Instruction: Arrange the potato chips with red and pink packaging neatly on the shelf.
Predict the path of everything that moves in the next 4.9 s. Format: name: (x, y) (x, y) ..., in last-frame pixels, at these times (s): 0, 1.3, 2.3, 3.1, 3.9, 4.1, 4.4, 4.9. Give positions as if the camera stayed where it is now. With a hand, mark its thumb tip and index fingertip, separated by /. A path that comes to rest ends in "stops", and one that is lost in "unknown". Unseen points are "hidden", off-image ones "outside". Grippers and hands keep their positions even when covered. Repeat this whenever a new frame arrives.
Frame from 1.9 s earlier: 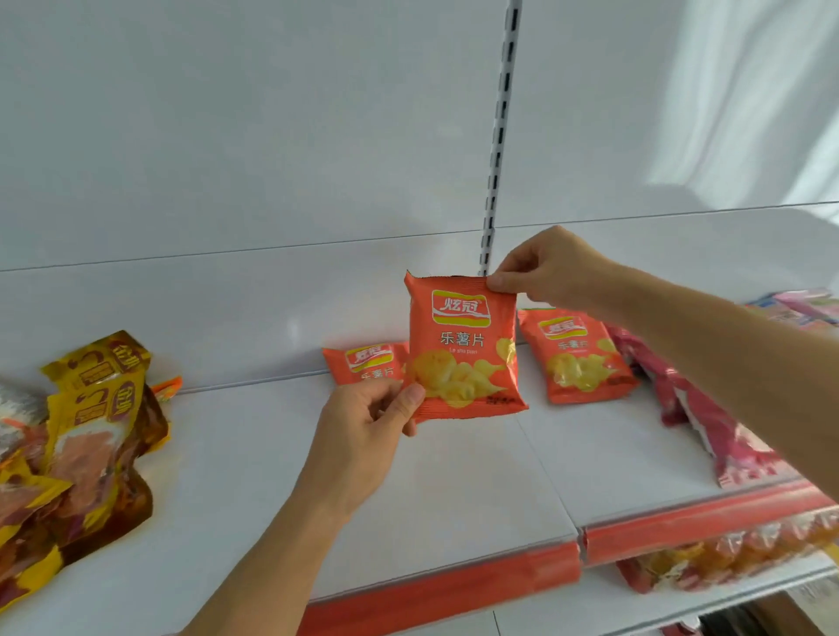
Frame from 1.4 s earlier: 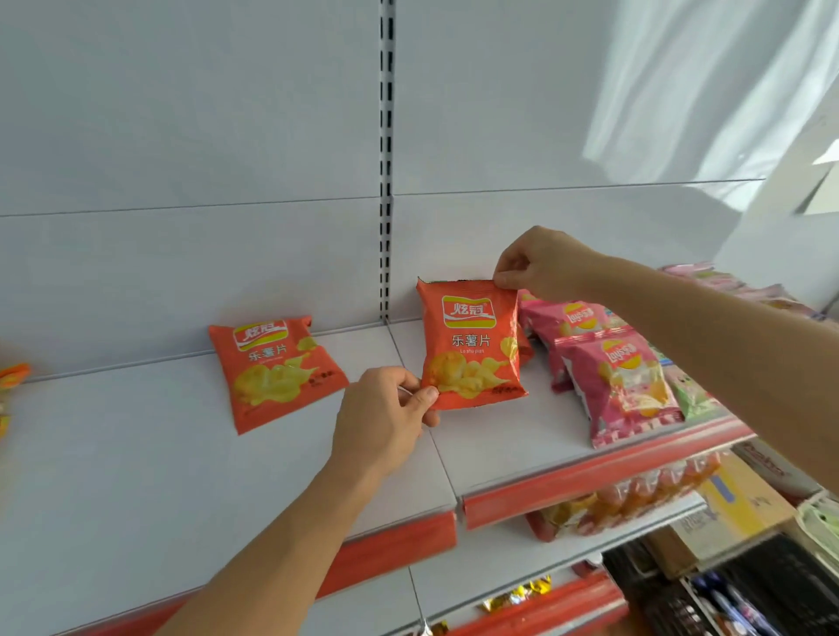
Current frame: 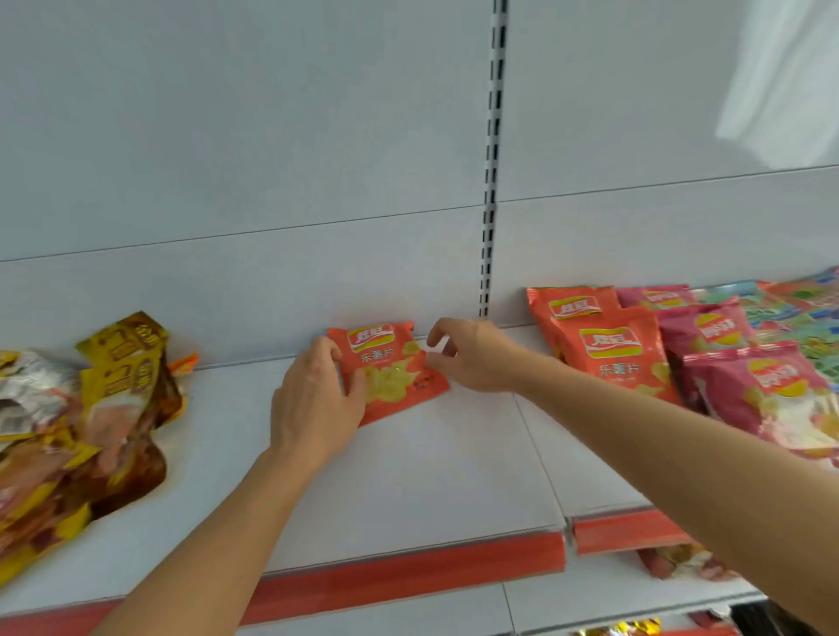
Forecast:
red potato chip bag: (384, 371) (387, 345) (427, 337) (626, 368) (635, 413) (636, 421) (642, 419) (651, 422)
left hand: (359, 369)/(337, 361) (319, 372)/(338, 395) (381, 256)/(392, 272) (584, 279)/(592, 294) (607, 408)/(582, 394) (623, 404)/(565, 370) (654, 434)/(580, 369) (624, 406)/(562, 354)
right hand: (424, 354)/(431, 345) (438, 298)/(442, 318) (468, 398)/(470, 364) (668, 280)/(655, 293) (686, 331)/(681, 325) (741, 347)/(740, 327) (750, 386)/(757, 357) (783, 362)/(788, 338)

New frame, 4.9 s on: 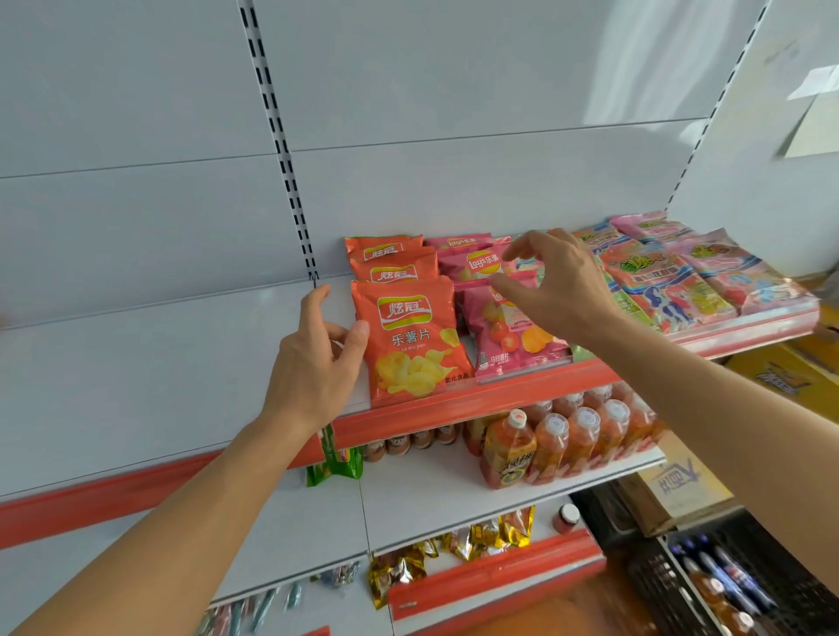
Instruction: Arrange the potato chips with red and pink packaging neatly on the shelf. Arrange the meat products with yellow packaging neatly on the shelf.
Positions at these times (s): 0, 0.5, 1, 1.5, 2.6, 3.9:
yellow meat snack packet: outside outside outside outside (12, 315) (260, 294)
left hand: (368, 320)/(331, 284) (146, 342)/(115, 311) outside outside outside (207, 294)/(193, 291)
right hand: (493, 277)/(504, 260) (270, 314)/(288, 273) outside outside (108, 276)/(126, 275) (284, 304)/(280, 287)

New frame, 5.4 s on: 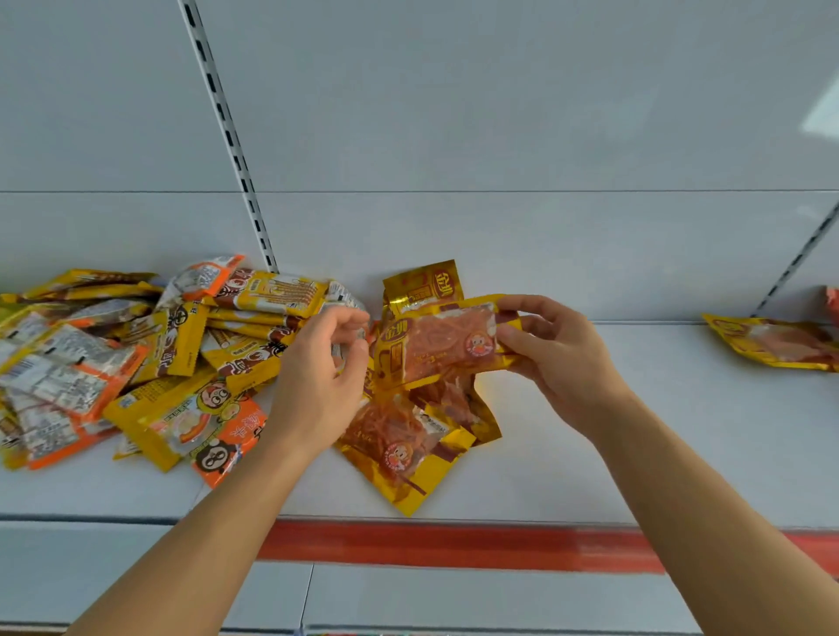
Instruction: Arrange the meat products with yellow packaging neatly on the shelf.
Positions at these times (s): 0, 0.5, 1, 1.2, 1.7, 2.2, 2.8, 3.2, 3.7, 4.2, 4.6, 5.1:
yellow meat snack packet: (446, 341) (570, 303) (775, 352) (792, 376) (818, 382) (812, 376) stops
yellow meat snack packet: (400, 443) (400, 443) (400, 443) (400, 443) (400, 443) (400, 443) (397, 433) (396, 419) (448, 344) (594, 320) (756, 362) outside
left hand: (362, 337)/(367, 316) (491, 289)/(473, 266) (703, 339)/(684, 339) (742, 367)/(722, 365) (783, 369)/(764, 370) (600, 345)/(591, 333) (382, 396)/(367, 358) (358, 364)/(348, 329) (390, 317)/(387, 292) (513, 309)/(505, 292) (681, 339)/(654, 339) (799, 427)/(780, 421)
right hand: (499, 333)/(497, 312) (646, 302)/(655, 289) outside outside outside (724, 352)/(700, 327) (439, 378)/(462, 370) (436, 406)/(462, 407) (521, 355)/(541, 324) (687, 321)/(696, 305) outside/(832, 356) outside

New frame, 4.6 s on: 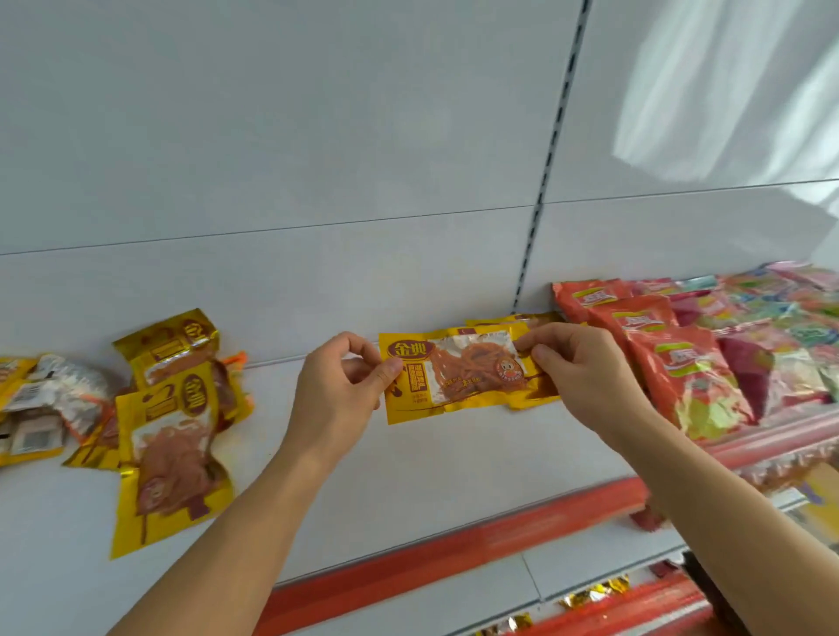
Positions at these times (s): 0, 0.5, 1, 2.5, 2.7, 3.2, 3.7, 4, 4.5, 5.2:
yellow meat snack packet: (459, 370) (571, 409) (584, 416) (562, 413) stops
yellow meat snack packet: (170, 459) (170, 459) (170, 459) (170, 433) (184, 389) (307, 362) (419, 341) (426, 341) (421, 351) (417, 349)
yellow meat snack packet: (174, 354) (174, 354) (174, 354) (174, 354) (174, 354) (174, 354) (174, 354) (174, 354) (174, 354) (190, 384)
left hand: (398, 360)/(375, 364) (514, 416)/(498, 415) (541, 419)/(518, 414) (134, 434)/(119, 409) (140, 400)/(138, 373) (279, 378)/(285, 365) (350, 355)/(345, 345) (378, 363)/(357, 365) (379, 368)/(358, 375) (156, 410)/(149, 390)
right hand: (544, 351)/(518, 352) (656, 377)/(639, 360) (637, 383)/(640, 379) (205, 418)/(207, 402) (215, 386)/(233, 355) (351, 404)/(352, 385) (471, 322)/(493, 301) (462, 319)/(484, 307) (458, 329)/(478, 322) (217, 401)/(253, 405)

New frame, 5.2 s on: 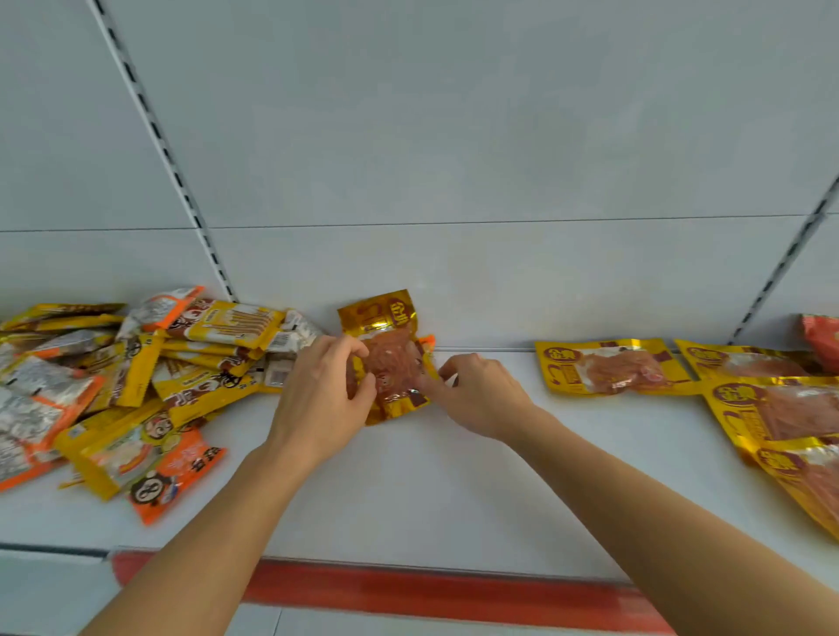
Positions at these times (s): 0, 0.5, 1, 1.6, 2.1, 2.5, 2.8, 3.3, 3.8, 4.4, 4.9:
yellow meat snack packet: (389, 357) (415, 367) (455, 377) (557, 369) (642, 414) (638, 426) (641, 418) stops
yellow meat snack packet: (348, 386) (348, 386) (348, 386) (348, 386) (348, 386) (348, 386) (348, 386) (378, 357) (378, 384) (431, 392) (559, 398)
left hand: (369, 375)/(366, 356) (356, 359)/(354, 338) (397, 342)/(397, 322) (477, 333)/(495, 334) (557, 370)/(565, 372) (567, 382)/(555, 374) (579, 368)/(560, 354) (372, 376)/(370, 360) (331, 395)/(357, 375) (380, 356)/(382, 347) (494, 391)/(493, 370)
right hand: (416, 377)/(439, 388) (455, 382)/(471, 380) (509, 358)/(500, 356) (635, 333)/(615, 344) (715, 366)/(722, 376) (691, 380)/(717, 375) (704, 376)/(729, 379) (478, 373)/(481, 361) (376, 404)/(370, 388) (475, 372)/(479, 354) (643, 369)/(619, 373)

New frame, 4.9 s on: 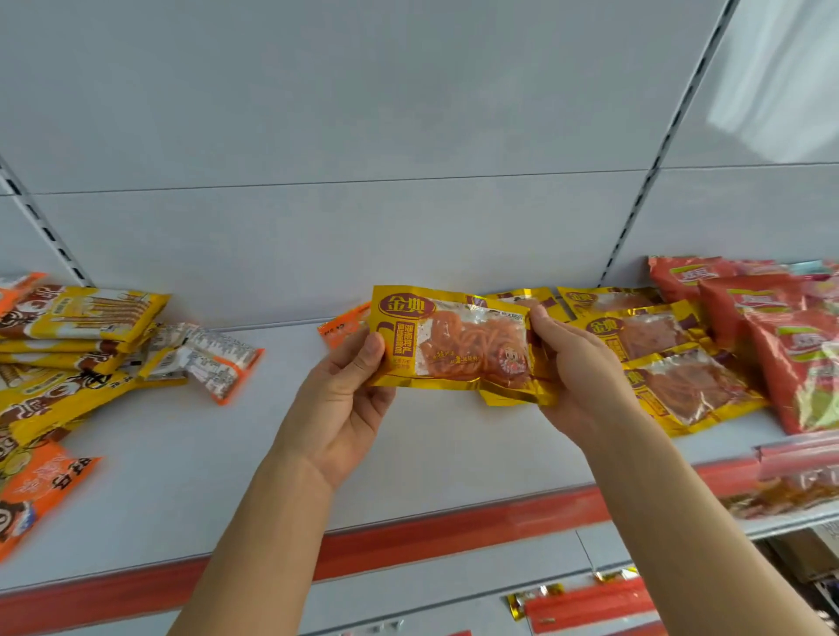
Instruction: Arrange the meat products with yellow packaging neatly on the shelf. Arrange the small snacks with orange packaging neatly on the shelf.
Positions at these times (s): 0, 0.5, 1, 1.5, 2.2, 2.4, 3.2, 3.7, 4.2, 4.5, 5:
yellow meat snack packet: (459, 345) (551, 363) (567, 410) (565, 421) (565, 421) (565, 421) (565, 421) (565, 421) (565, 421) (565, 421) hidden
small orange snack packet: (345, 327) (345, 327) (345, 327) (345, 327) (345, 327) (341, 344) (280, 351) (362, 310) (408, 332) (411, 330) (397, 310)
left hand: (396, 345)/(395, 327) (484, 363)/(484, 362) (510, 416)/(496, 390) (497, 403)/(483, 385) (294, 380)/(287, 339) (272, 379)/(275, 341) (257, 330)/(272, 325) (336, 343)/(328, 338) (385, 351)/(380, 351) (390, 349)/(381, 349) (217, 360)/(209, 358)
right hand: (529, 311)/(510, 318) (602, 307)/(604, 335) (605, 356)/(627, 379) (610, 344)/(623, 344) (372, 347)/(378, 320) (355, 347)/(352, 340) (321, 297)/(318, 306) (390, 257)/(395, 263) (419, 294)/(424, 294) (417, 285)/(434, 278) (255, 334)/(274, 311)

